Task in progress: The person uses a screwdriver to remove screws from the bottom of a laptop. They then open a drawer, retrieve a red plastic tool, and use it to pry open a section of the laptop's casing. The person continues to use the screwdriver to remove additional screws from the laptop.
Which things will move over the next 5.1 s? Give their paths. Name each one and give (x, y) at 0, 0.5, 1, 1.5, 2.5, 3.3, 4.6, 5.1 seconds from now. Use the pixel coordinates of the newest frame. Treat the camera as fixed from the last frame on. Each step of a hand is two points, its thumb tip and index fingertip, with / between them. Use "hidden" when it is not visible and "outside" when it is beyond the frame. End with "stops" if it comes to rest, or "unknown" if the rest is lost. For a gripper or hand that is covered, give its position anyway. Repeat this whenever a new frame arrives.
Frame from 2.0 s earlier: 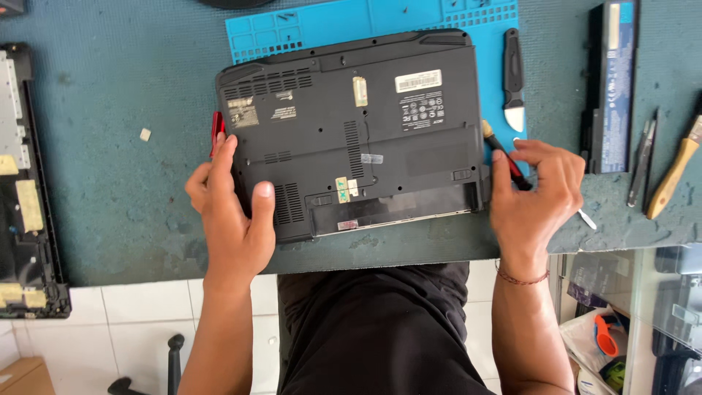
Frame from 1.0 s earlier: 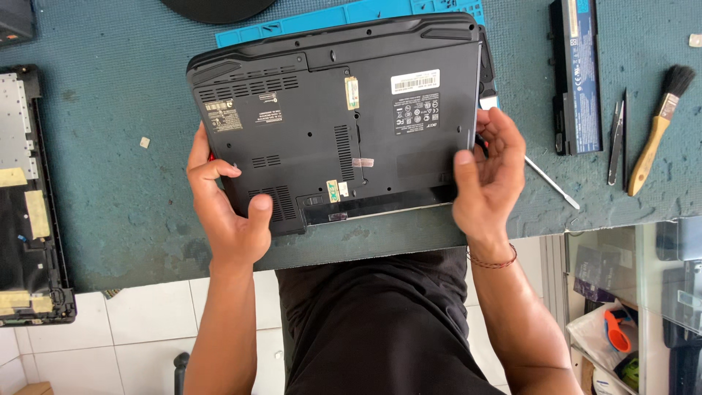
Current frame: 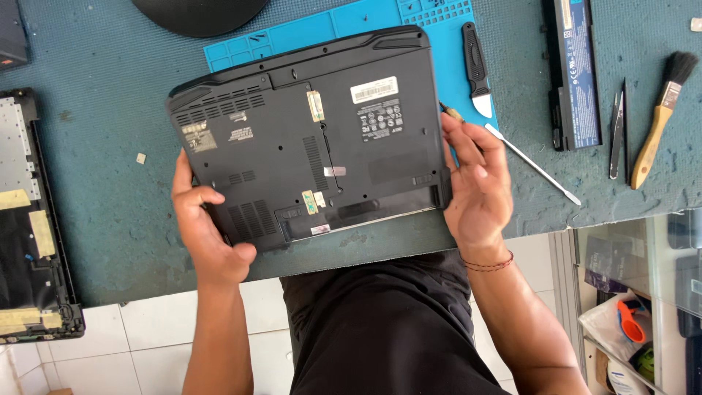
black laptop: (310, 138) (325, 136) (324, 141) stops
black and red screwdriver with taped neck: (453, 115) (453, 115) (453, 115) (480, 133) hidden hidden (364, 189) hidden
left hand: (257, 252)/(220, 202) (279, 240)/(236, 195) (287, 214)/(242, 189) (319, 203)/(299, 197) (362, 193)/(357, 185) (362, 192)/(358, 190) (365, 191)/(351, 194) (354, 186)/(352, 196)
right hand: (479, 169)/(469, 127) (471, 178)/(469, 146) (443, 170)/(441, 143) (477, 158)/(492, 135) (362, 195)/(347, 183) (400, 199)/(394, 215) (372, 189)/(371, 181) (401, 195)/(390, 211)

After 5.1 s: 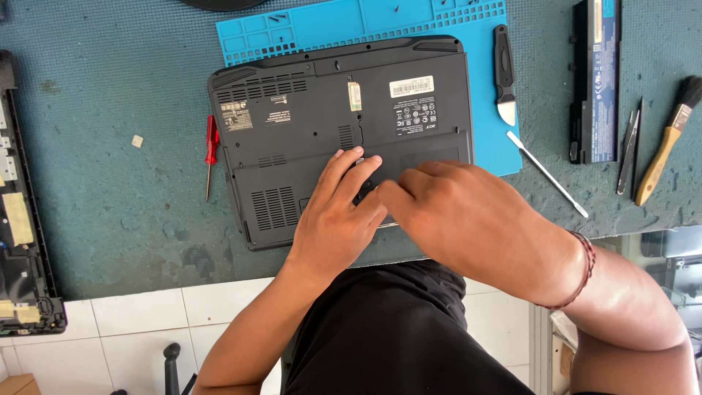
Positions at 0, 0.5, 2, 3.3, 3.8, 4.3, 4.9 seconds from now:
black and red screwdriver with taped neck: hidden hidden (520, 128) hidden (519, 122) (528, 146) (528, 146)
left hand: (379, 185)/(378, 196) (379, 187)/(377, 195) (347, 187)/(334, 184) (300, 198)/(233, 180) (303, 202)/(238, 190) (296, 193)/(244, 183) (201, 158)/(196, 152)
right hand: (430, 199)/(420, 215) (431, 204)/(400, 220) (530, 142)/(554, 146) (446, 174)/(482, 123) (457, 169)/(482, 127) (450, 171)/(474, 116) (500, 147)/(509, 119)

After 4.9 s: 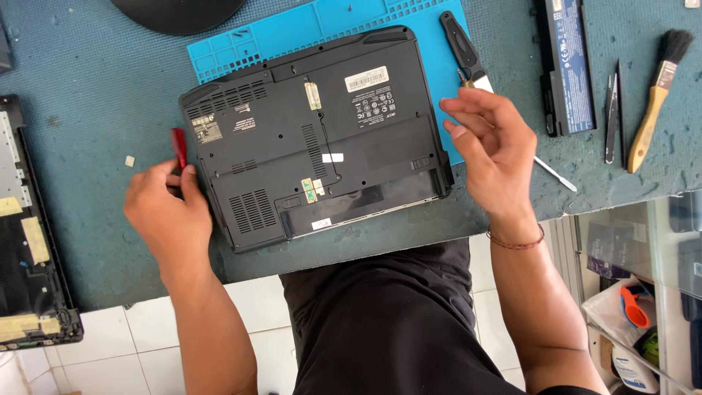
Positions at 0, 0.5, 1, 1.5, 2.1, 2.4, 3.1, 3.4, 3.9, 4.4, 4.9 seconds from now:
small red screwdriver: (181, 155) (321, 178) (336, 174) (331, 181) (340, 185) (343, 182) (346, 184) (347, 185) (353, 188) (346, 189) (339, 190)
left hand: (186, 169)/(180, 164) (335, 191)/(340, 177) (359, 177)/(370, 159) (362, 182)/(365, 183) (360, 183)/(368, 165) (359, 179)/(372, 171) (360, 181)/(348, 197) (360, 181)/(362, 183) (350, 181)/(353, 190) (351, 179)/(350, 189) (354, 179)/(355, 186)
right hand: (457, 125)/(461, 97) (340, 178)/(341, 135) (353, 162)/(350, 143) (350, 175)/(350, 157) (347, 181)/(355, 170) (357, 179)/(365, 168) (384, 184)/(379, 189) (353, 188)/(394, 168) (403, 187)/(386, 204) (399, 176)/(397, 195) (348, 195)/(400, 185)

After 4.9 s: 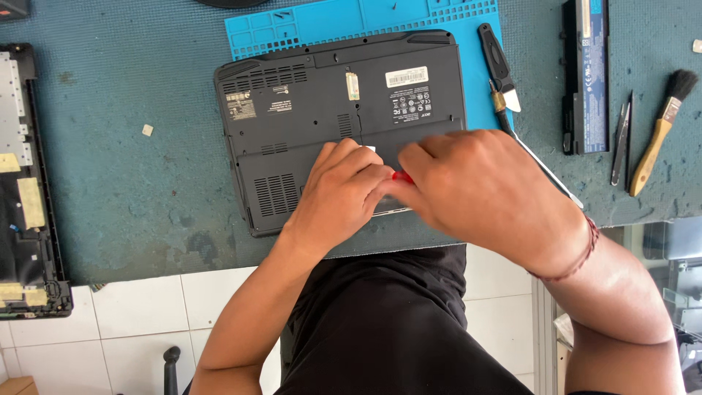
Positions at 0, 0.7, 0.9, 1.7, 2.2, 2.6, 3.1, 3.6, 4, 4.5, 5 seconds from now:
left hand: (384, 172)/(386, 179) (386, 187)/(394, 166) (385, 187)/(394, 167) (387, 187)/(389, 167) (385, 184)/(387, 169) (389, 179)/(389, 179) (386, 173)/(384, 186) (386, 173)/(390, 176) (381, 176)/(391, 176) (388, 171)/(380, 185) (387, 186)/(388, 173)
right hand: (384, 185)/(438, 181) (440, 163)/(430, 181) (432, 165)/(436, 186) (416, 168)/(428, 166) (402, 176)/(430, 188) (405, 184)/(424, 189) (434, 175)/(427, 192) (389, 179)/(441, 194) (435, 181)/(417, 199) (386, 187)/(401, 176) (424, 171)/(401, 182)

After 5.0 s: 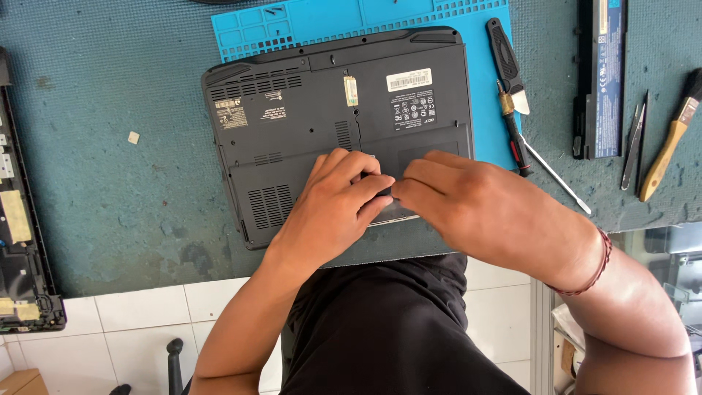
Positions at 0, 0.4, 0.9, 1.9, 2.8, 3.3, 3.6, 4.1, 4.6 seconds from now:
left hand: (388, 197)/(389, 185) (380, 189)/(375, 201) (396, 186)/(392, 191) (383, 191)/(381, 190) (363, 188)/(367, 206) (373, 185)/(369, 205) (370, 187)/(369, 206) (371, 188)/(369, 203) (367, 188)/(364, 208)
right hand: (427, 189)/(402, 200) (418, 190)/(396, 200) (389, 195)/(438, 206) (416, 188)/(398, 197) (422, 177)/(409, 196) (428, 191)/(398, 202) (427, 189)/(393, 192) (424, 191)/(391, 195) (429, 191)/(412, 200)

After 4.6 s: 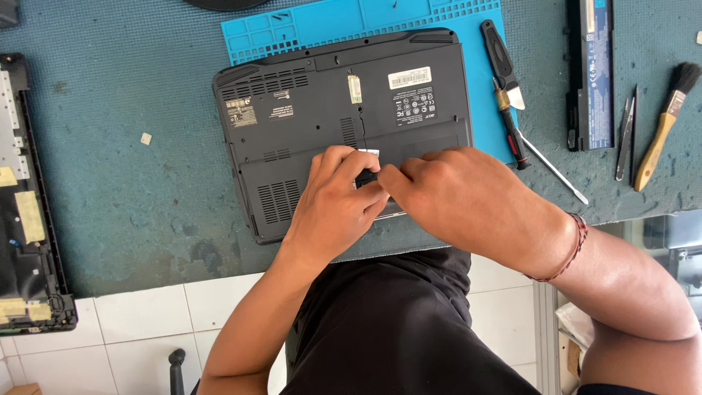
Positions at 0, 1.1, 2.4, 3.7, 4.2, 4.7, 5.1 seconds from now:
black laptop: (346, 134) (346, 134) (349, 132) (355, 122) (362, 117) (360, 119) (358, 125)
small red screwdriver: hidden (399, 181) (483, 96) (514, 109) (520, 113) (512, 114) (478, 110)
left hand: (372, 181)/(370, 200) (376, 183)/(377, 191) (308, 172)/(241, 114) (344, 227)/(267, 168) (337, 223)/(272, 170) (330, 220)/(274, 176) (324, 211)/(276, 163)
right hand: (431, 182)/(416, 190) (418, 187)/(393, 191) (494, 111)/(472, 110) (524, 110)/(502, 114) (531, 117)/(505, 118) (521, 118)/(497, 117) (485, 115)/(465, 114)

